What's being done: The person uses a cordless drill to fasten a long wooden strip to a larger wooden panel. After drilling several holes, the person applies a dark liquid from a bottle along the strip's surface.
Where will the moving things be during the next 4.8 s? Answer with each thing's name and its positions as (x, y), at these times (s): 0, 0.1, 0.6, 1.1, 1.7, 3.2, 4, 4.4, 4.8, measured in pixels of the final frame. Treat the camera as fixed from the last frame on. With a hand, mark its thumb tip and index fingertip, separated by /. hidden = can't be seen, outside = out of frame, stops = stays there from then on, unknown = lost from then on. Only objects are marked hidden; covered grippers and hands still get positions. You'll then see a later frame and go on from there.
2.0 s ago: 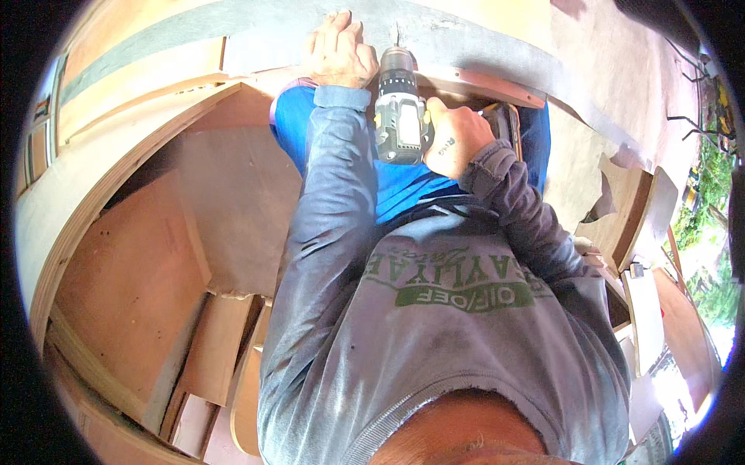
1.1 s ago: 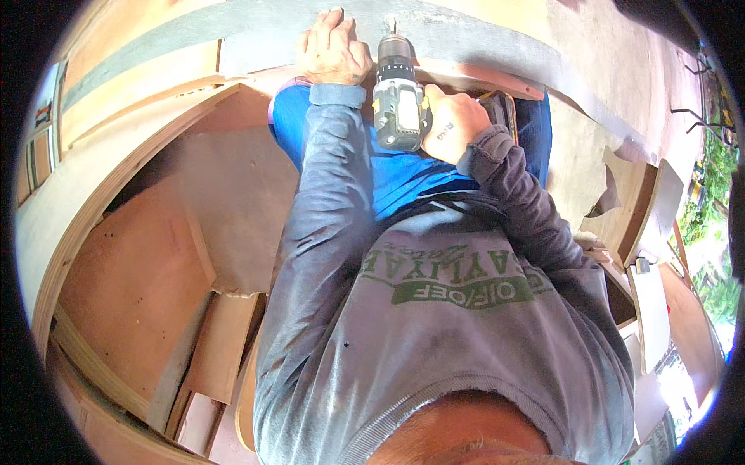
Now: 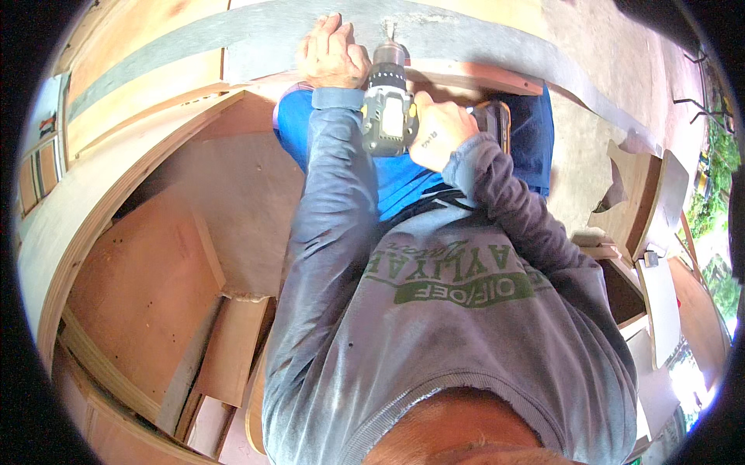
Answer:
cordless drill: (396, 110) (397, 111) (396, 106) (416, 132) (405, 139) (414, 119) (416, 98) (421, 131) (420, 126)
right hand: (421, 136)/(425, 107) (423, 134)/(426, 109) (422, 129)/(423, 102) (439, 157)/(442, 135) (432, 161)/(433, 140) (447, 139)/(444, 114) (440, 122)/(440, 94) (448, 154)/(447, 126) (445, 149)/(444, 121)

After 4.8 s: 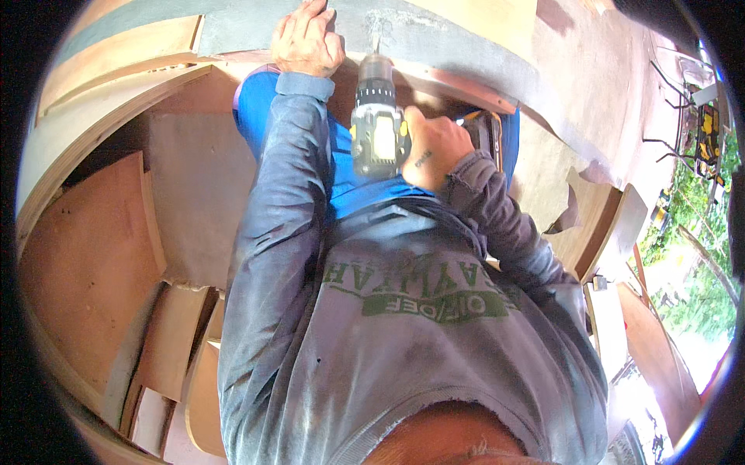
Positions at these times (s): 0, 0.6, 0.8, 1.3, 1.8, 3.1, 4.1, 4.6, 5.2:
cordless drill: (385, 130) (384, 139) (383, 126) (376, 111) (371, 124) (431, 102) (439, 117) (441, 115) (470, 158)
left hand: (325, 30)/(332, 12) (326, 32)/(333, 13) (325, 32)/(333, 14) (325, 30)/(333, 13) (325, 31)/(331, 17) (304, 5)/(301, 2) (306, 4)/(302, 2) (281, 8)/outside outside/(270, 2)
right hand: (408, 157)/(411, 128) (407, 169)/(409, 140) (403, 152)/(406, 126) (402, 136)/(404, 110) (404, 150)/(406, 123) (434, 108)/(425, 101) (441, 123)/(427, 109) (468, 164)/(484, 119) (556, 213)/(536, 189)

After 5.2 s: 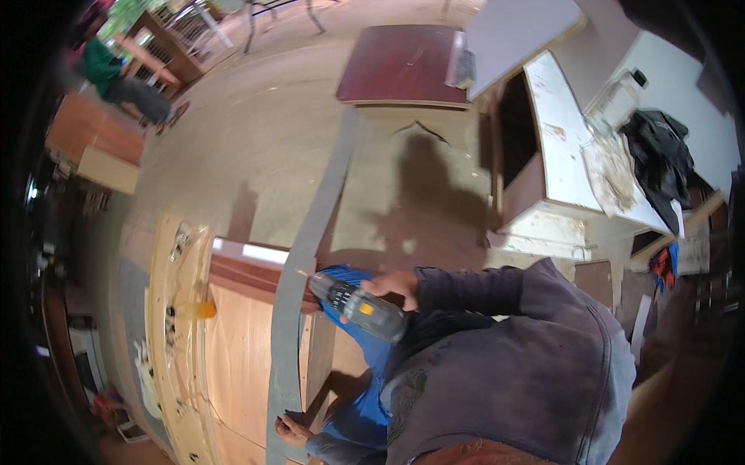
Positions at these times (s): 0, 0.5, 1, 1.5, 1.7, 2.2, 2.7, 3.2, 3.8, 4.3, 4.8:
cordless drill: (367, 310) (503, 126) (478, 36) (436, 59) (430, 69) (420, 67) (422, 76) stops
long grey laminate strip: (297, 273) (297, 273) (297, 273) (297, 273) (297, 273) (297, 273) (297, 273) (276, 350) (289, 352) (284, 404) (288, 383)
left hand: (278, 416)/(284, 420) (275, 415)/(271, 418) (261, 442)/(263, 435) (303, 433)/(301, 435) (306, 427)/(297, 437) (309, 417)/(293, 431) (305, 379)/(270, 367) outside (300, 396)/(261, 375) outside (294, 396)/(259, 393)
right hand: (360, 284)/(348, 306) (523, 94)/(486, 67) outside outside (388, 7)/(390, 8) (373, 19)/(376, 17) unknown

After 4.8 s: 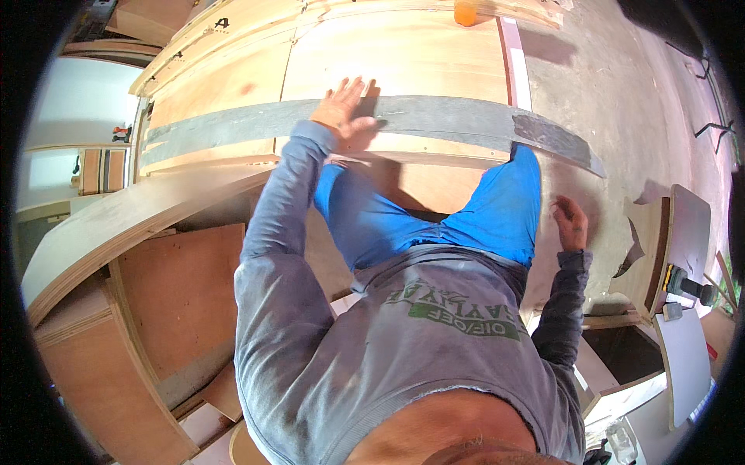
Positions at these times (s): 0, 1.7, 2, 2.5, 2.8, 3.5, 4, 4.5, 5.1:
left hand: (374, 128)/(364, 84) (393, 149)/(387, 128) (390, 151)/(391, 137) (388, 136)/(387, 128) (392, 136)/(390, 117) (393, 122)/(392, 120) (391, 130)/(386, 119) (391, 135)/(380, 127) (394, 137)/(394, 127)
right hand: (554, 208)/(558, 196) (401, 150)/(396, 126) (411, 144)/(404, 130) (406, 131)/(405, 123) (414, 128)/(412, 106) (424, 117)/(431, 95) stops

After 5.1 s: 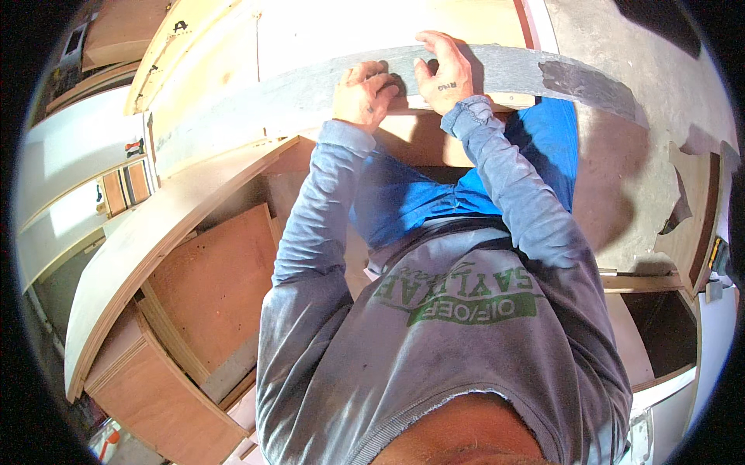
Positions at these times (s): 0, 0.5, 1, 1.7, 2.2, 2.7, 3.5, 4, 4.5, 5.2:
left hand: (392, 91)/(390, 79) (390, 81)/(389, 77) (404, 99)/(390, 75) (395, 75)/(396, 70) (402, 73)/(393, 67) (366, 97)/(327, 82) (336, 104)/(313, 92) (373, 96)/(364, 75) (369, 95)/(370, 86) (369, 89)/(368, 84)

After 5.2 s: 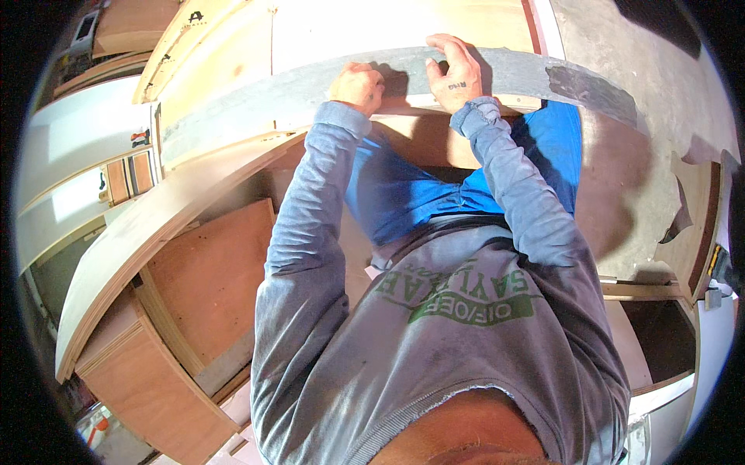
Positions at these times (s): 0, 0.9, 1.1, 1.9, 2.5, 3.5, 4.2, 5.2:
bottle of amber liquid with black cap: hidden outside outside outside outside outside outside (573, 30)
left hand: (380, 88)/(379, 84) (325, 76)/(322, 77) (334, 72)/(331, 77) (242, 185)/(369, 128) (407, 168)/(461, 162) (435, 87)/(429, 41) (416, 76)/(407, 57) (406, 63)/(398, 49)
right hand: (431, 60)/(431, 39) (405, 83)/(395, 76) (410, 81)/(399, 77) (379, 135)/(361, 112) (467, 189)/(471, 180) (514, 183)/(519, 183) outside outside

